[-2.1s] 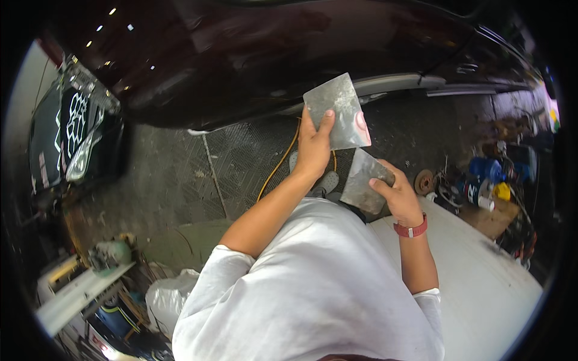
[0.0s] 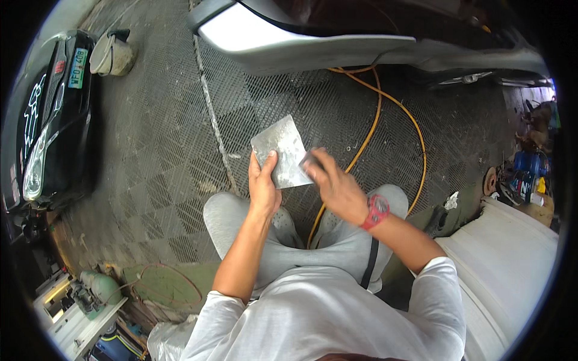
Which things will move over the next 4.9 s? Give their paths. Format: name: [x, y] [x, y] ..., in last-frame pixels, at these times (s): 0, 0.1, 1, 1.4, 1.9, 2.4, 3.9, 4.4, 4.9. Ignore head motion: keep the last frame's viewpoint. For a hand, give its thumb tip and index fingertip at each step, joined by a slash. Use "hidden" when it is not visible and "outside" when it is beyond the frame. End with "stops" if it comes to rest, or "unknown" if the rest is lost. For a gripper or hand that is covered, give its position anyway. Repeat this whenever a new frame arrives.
rectangular metal putty spreader: [283, 152] [285, 151] [258, 160] [280, 155] [274, 143] [269, 143] [218, 172] [219, 174] [221, 170]
rectangular metal putty spreader: [312, 165] [317, 150] [322, 171] [330, 157] [356, 158] [326, 185] [384, 51] [385, 59] [366, 59]
left hand: [270, 154]/[267, 143] [274, 150]/[272, 138] [249, 163]/[241, 151] [270, 158]/[262, 142] [266, 150]/[251, 131] [261, 146]/[255, 130] [209, 175]/[208, 164] [211, 177]/[210, 167] [212, 171]/[212, 162]
right hand: [315, 192]/[298, 177] [323, 173]/[312, 155] [325, 192]/[304, 187] [340, 171]/[326, 155] [336, 186]/[334, 168] [320, 203]/[312, 182] [350, 61]/[357, 48] [355, 68]/[369, 54] [359, 55]/[375, 47]

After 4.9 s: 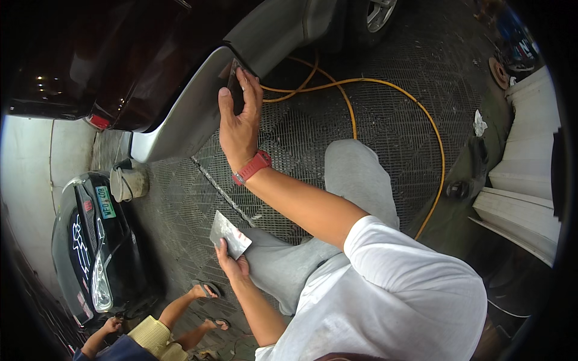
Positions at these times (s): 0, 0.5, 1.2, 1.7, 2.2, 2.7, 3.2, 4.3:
rectangular metal putty spreader: [229, 236] [229, 234] [231, 235] [230, 230] [242, 202] [234, 214] [223, 207] [221, 207]
rectangular metal putty spreader: [236, 87] [238, 88] [238, 84] [252, 113] [291, 186] [282, 201] [269, 182] [220, 133]
left hand: [220, 239]/[220, 233] [221, 238]/[219, 231] [222, 238]/[220, 231] [220, 235]/[219, 228] [231, 209]/[226, 199] [227, 218]/[221, 211] [216, 215]/[210, 208] [211, 211]/[211, 204]
right hand: [222, 92]/[238, 71] [224, 93]/[242, 72] [224, 89]/[239, 67] [242, 122]/[252, 97] [295, 214]/[280, 199] [290, 233]/[275, 222] [278, 212]/[257, 204] [211, 155]/[196, 152]

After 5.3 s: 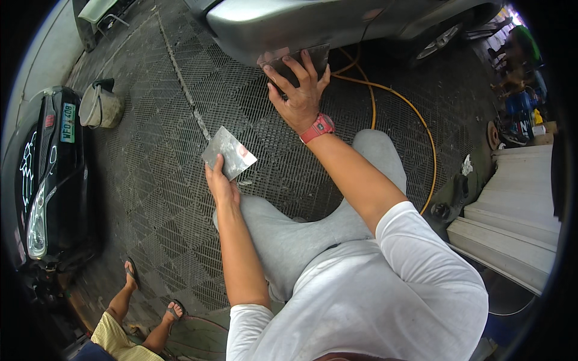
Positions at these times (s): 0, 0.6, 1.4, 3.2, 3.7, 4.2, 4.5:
rectangular metal putty spreader: [228, 153] [228, 153] [231, 153] [239, 148] stops
rectangular metal putty spreader: [296, 68] [293, 69] [285, 65] [305, 67] [314, 71] [313, 69] [320, 66]
left hand: [218, 155]/[216, 148] [219, 153]/[216, 147] [221, 153]/[218, 146] [229, 148]/[227, 141] stops
right hand: [270, 86]/[263, 71] [266, 85]/[260, 73] [258, 83]/[248, 74] [284, 86]/[283, 67] [296, 84]/[296, 66] [292, 85]/[293, 65] [302, 80]/[302, 62]

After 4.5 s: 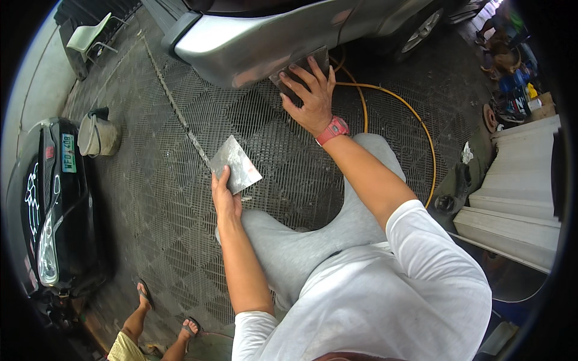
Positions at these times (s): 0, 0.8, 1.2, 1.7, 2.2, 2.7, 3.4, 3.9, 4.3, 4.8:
rectangular metal putty spreader: [235, 165] [270, 174] [263, 179] [265, 149] [232, 163] [234, 165] stops
rectangular metal putty spreader: [301, 77] [331, 151] [322, 179] [344, 133] [347, 133] [294, 108] [271, 100] [266, 94] [315, 90] [320, 59]
left hand: [226, 166]/[223, 160] [261, 175]/[248, 166] [256, 182]/[248, 174] [255, 153]/[244, 142] [224, 164]/[221, 157] [226, 165]/[227, 158] [225, 167]/[226, 161] stops
right hand: [285, 94]/[283, 75] [335, 164]/[325, 143] [333, 198]/[303, 201] [350, 159]/[325, 150] [357, 130]/[343, 113] [319, 95]/[292, 80] [273, 93]/[316, 59] [270, 96]/[312, 54] [315, 84]/[309, 70] [298, 80]/[298, 60]

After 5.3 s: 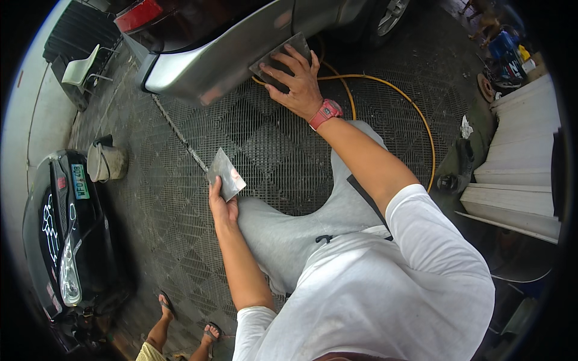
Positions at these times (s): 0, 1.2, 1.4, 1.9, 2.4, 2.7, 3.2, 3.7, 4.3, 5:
rectangular metal putty spreader: [226, 175] [204, 167] [232, 169] [231, 168] [223, 179] [228, 177] [230, 174] [231, 173] [234, 170] [236, 172]
rectangular metal putty spreader: [281, 62] [270, 135] [227, 150] [181, 146] [236, 68] [237, 64] [235, 71] [232, 72] [231, 67] [232, 62]
left hand: [217, 176]/[219, 171] [198, 173]/[192, 164] [221, 172]/[221, 166] [221, 171]/[220, 164] [213, 180]/[216, 175] [220, 177]/[221, 168] [222, 175]/[222, 164] [223, 173]/[225, 164] [226, 172]/[227, 160] [227, 172]/[229, 160]
right hand: [267, 88]/[261, 70] [272, 170]/[249, 153] [231, 161]/[229, 82] [187, 162]/[174, 123] [219, 97]/[204, 81] [221, 93]/[207, 78] [217, 101]/[201, 88] [210, 100]/[196, 89] [215, 95]/[198, 87] [215, 90]/[199, 81]

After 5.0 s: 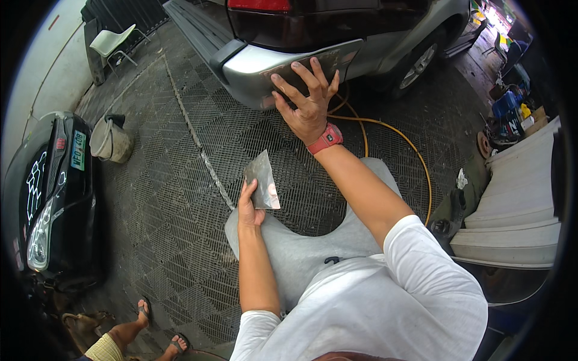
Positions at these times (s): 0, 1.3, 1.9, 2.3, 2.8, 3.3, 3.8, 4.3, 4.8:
rectangular metal putty spreader: [262, 181] [298, 205] [285, 184] [305, 164] [293, 149] [279, 183] stops
rectangular metal putty spreader: [302, 78] [337, 173] [341, 185] [358, 165] [352, 160] [349, 104] [281, 113] [325, 109] [320, 73]
left hand: [255, 180]/[257, 169] [289, 197]/[287, 184] [276, 181]/[271, 174] [297, 161]/[287, 153] [283, 152]/[272, 144] [271, 180]/[268, 176] stops
right hand: [276, 97]/[271, 83] [355, 167]/[347, 150] [338, 211]/[322, 204] [357, 184]/[345, 167] [356, 180]/[339, 171] [356, 110]/[350, 89] [281, 127]/[314, 53] [336, 114]/[323, 90] [293, 96]/[289, 80]

